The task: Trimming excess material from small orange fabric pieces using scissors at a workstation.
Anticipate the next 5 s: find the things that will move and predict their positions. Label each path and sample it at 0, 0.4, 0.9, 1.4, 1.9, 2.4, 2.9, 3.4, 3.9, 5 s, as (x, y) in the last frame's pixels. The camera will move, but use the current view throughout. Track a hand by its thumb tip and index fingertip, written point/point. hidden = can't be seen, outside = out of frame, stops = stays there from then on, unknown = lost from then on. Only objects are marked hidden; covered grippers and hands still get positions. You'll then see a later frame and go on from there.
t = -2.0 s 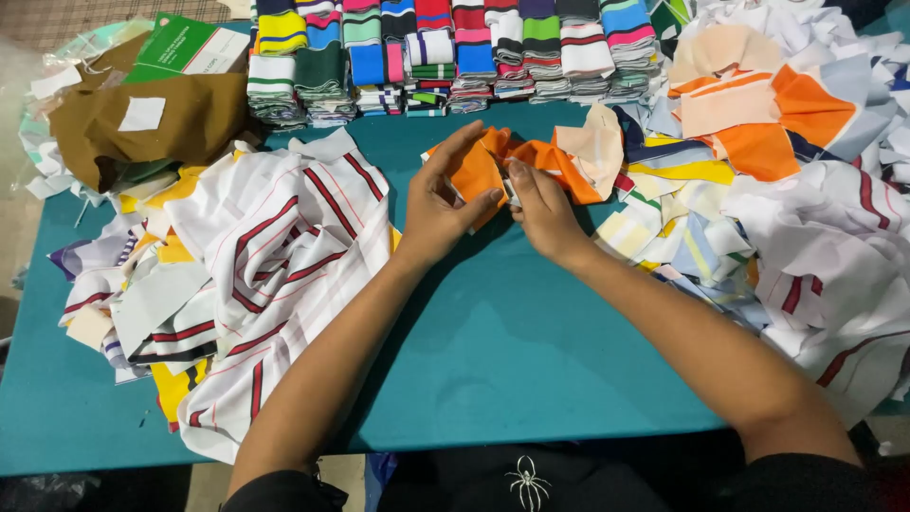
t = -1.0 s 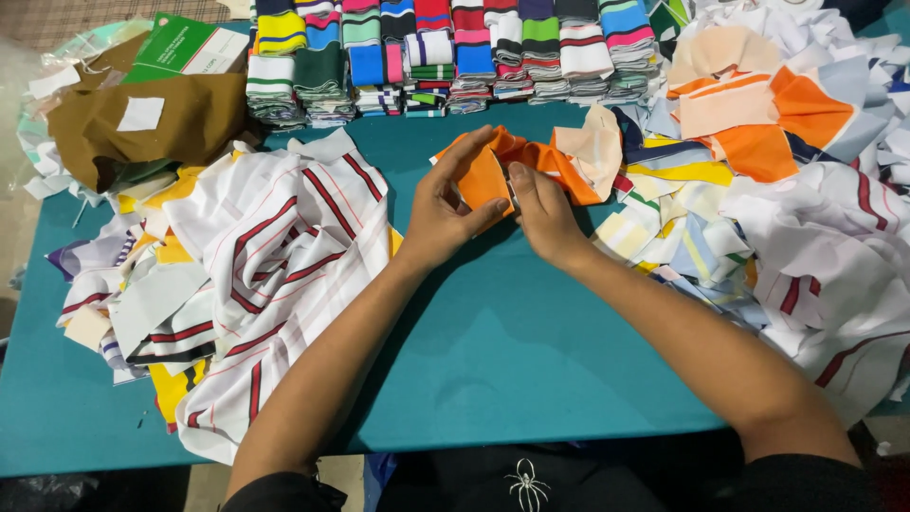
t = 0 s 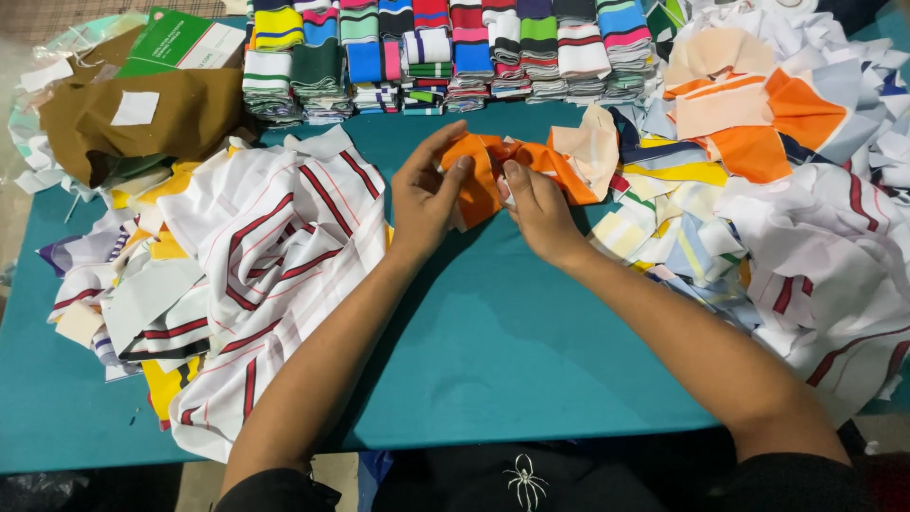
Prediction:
long orange fabric strip: (476, 178) (471, 186) (468, 184) (464, 163) (466, 166) (467, 165) (468, 165) (468, 164) (470, 165) (474, 169)
left hand: (466, 155)/(462, 118) (472, 162)/(452, 118) (456, 151)/(443, 115) (478, 169)/(455, 121) (493, 180)/(466, 122) (492, 179)/(462, 122) (495, 185)/(467, 123) (496, 182)/(467, 121) (497, 182)/(466, 121) (501, 191)/(475, 125)

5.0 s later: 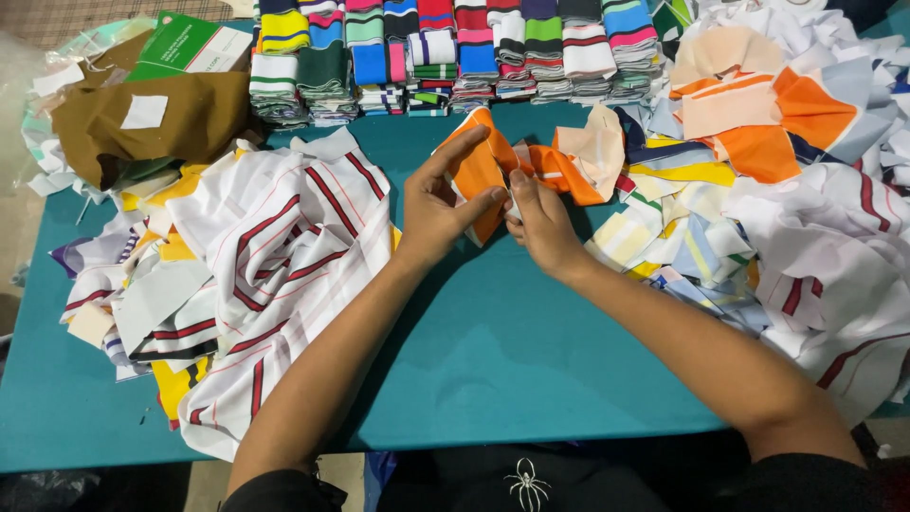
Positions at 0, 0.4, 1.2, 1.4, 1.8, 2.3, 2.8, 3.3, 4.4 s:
long orange fabric strip: (479, 169) (483, 171) (489, 176) (490, 178) (494, 181) (493, 181) (497, 184) (483, 182) (488, 194)
left hand: (506, 191)/(480, 126) (512, 195)/(488, 128) (518, 204)/(496, 130) (519, 204)/(494, 131) (523, 212)/(499, 132) (523, 213)/(498, 131) (527, 214)/(507, 130) (476, 161)/(457, 113) (489, 174)/(481, 171)
right hand: (520, 173)/(504, 211) (520, 168)/(506, 207) (521, 167)/(516, 206) (523, 166)/(516, 208) (525, 160)/(521, 202) (524, 160)/(515, 200) (529, 153)/(518, 198) (520, 160)/(512, 201) (514, 161)/(529, 208)

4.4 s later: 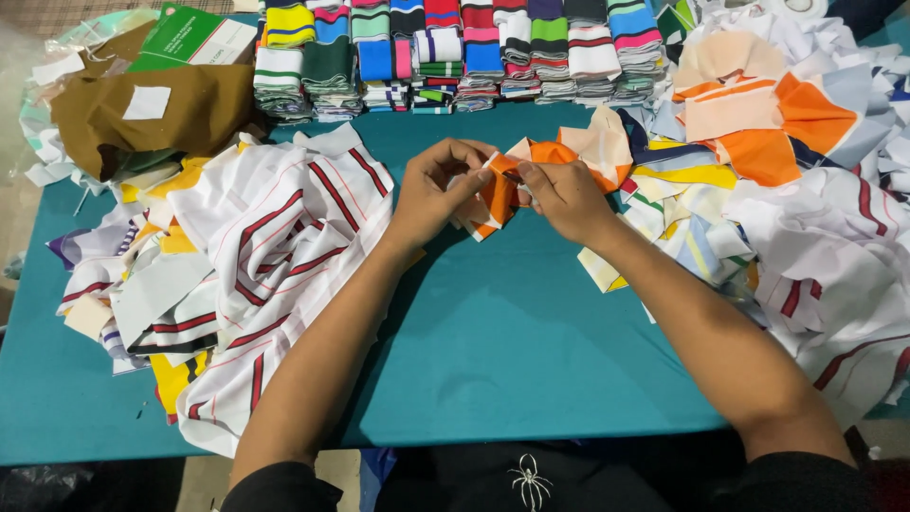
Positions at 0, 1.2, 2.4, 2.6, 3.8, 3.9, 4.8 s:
long orange fabric strip: (493, 192) (490, 203) (494, 209) (494, 208) (481, 195) (483, 192) (456, 178)
left hand: (495, 171)/(487, 169) (501, 185)/(501, 170) (503, 184)/(502, 169) (500, 183)/(501, 169) (464, 143)/(473, 159) (458, 141)/(466, 160) (366, 114)/(386, 125)
right hand: (520, 159)/(534, 208) (515, 157)/(521, 217) (517, 162)/(529, 212) (515, 161)/(526, 211) (485, 200)/(494, 194) (494, 180)/(502, 191) (506, 223)/(537, 214)

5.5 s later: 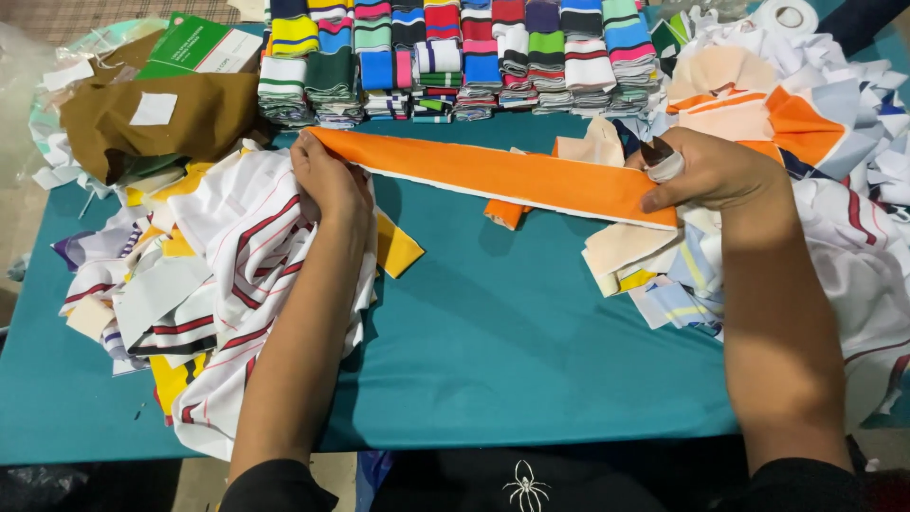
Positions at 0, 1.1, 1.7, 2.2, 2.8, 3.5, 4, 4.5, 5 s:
white-handled thread snips: (661, 162) (629, 129) (541, 198) (540, 196) (560, 175) (772, 54) (566, 181) (606, 137) (564, 145)
orange fabric piece with white stripe: (576, 152) (576, 152) (576, 152) (576, 152) (576, 152) (547, 188) (493, 168) (527, 165) (501, 195)
long orange fabric strip: (495, 174) (525, 157) (481, 167) (497, 202) (512, 178) (692, 65) (770, 94) stops
left hand: (302, 134)/(323, 134) (443, 153)/(446, 146) (493, 200)/(500, 197) (482, 169)/(477, 171) (481, 182)/(493, 149) (519, 224)/(512, 185) (437, 149)/(448, 148) (433, 143)/(427, 112) (486, 179)/(473, 214)
right hand: (638, 206)/(621, 191) (598, 132)/(597, 119) (511, 215)/(515, 198) (508, 209)/(513, 209) (535, 167)/(539, 167) (741, 32)/(734, 32) (539, 202)/(553, 166) (589, 139)/(563, 124) (530, 156)/(530, 148)

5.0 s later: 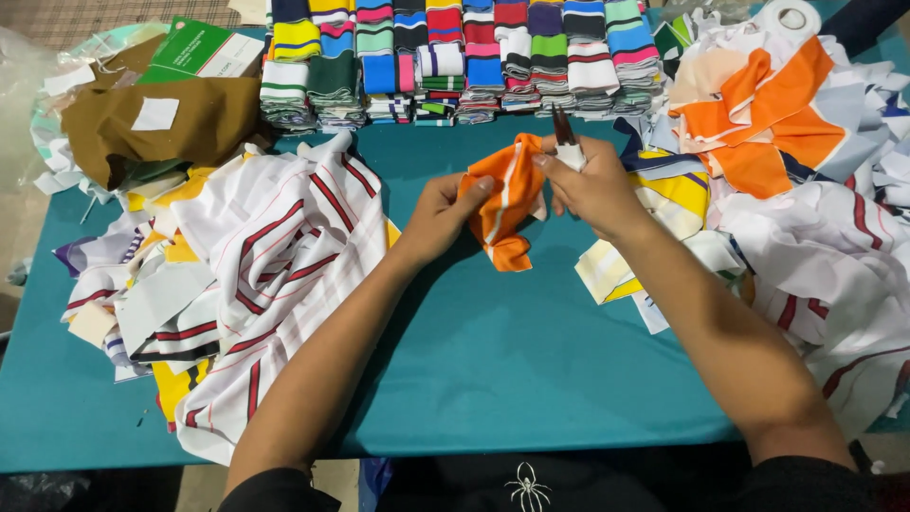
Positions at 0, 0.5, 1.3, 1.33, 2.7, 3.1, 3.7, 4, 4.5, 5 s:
white-handled thread snips: (567, 146) (537, 177) (591, 159) (595, 145) (535, 183) (551, 130) (548, 160) (562, 154) (538, 170) (545, 168)
orange fabric piece with white stripe: (505, 196) (485, 185) (524, 207) (522, 189) (500, 213) (509, 167) (495, 187) (503, 182) (490, 177) (487, 179)
left hand: (490, 180)/(476, 215) (484, 165)/(480, 178) (466, 156)/(481, 144) (468, 158)/(483, 145) (488, 169)/(490, 192) (492, 131)/(491, 172) (494, 168)/(481, 198) (489, 163)/(487, 181) (483, 166)/(476, 133) (482, 156)/(478, 160)
right hand: (533, 157)/(533, 149) (503, 206)/(511, 203) (548, 203)/(532, 169) (548, 199)/(536, 171) (504, 220)/(531, 213) (513, 152)/(535, 154) (513, 167)/(519, 163) (530, 156)/(534, 151) (499, 183)/(510, 180) (507, 179)/(520, 183)

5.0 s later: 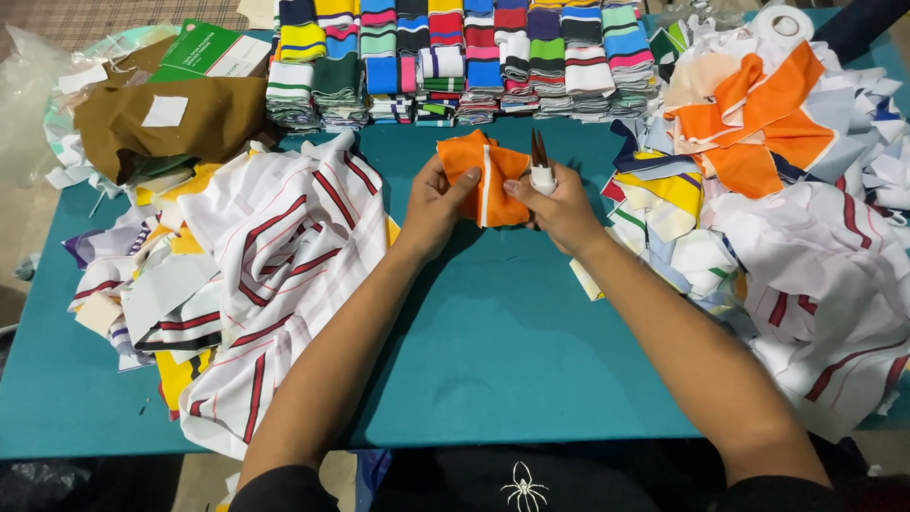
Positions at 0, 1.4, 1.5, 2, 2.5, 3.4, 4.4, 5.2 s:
white-handled thread snips: (540, 171) (567, 152) (567, 152) (574, 150) (560, 160) (574, 152) (567, 162) (553, 151)
orange fabric piece with white stripe: (483, 181) (502, 177) (500, 177) (503, 172) (500, 162) (503, 151) (494, 170) (481, 172)
left hand: (479, 158)/(474, 162) (494, 186)/(499, 156) (492, 188)/(498, 156) (482, 198)/(508, 160) (480, 173)/(475, 186) (475, 152)/(501, 181) (478, 173)/(481, 152) (454, 171)/(481, 145)
right hand: (503, 181)/(516, 185) (539, 156)/(540, 129) (537, 156)/(536, 132) (554, 166)/(537, 141) (531, 151)/(536, 173) (540, 153)/(537, 148) (546, 154)/(526, 148) (534, 142)/(526, 168)

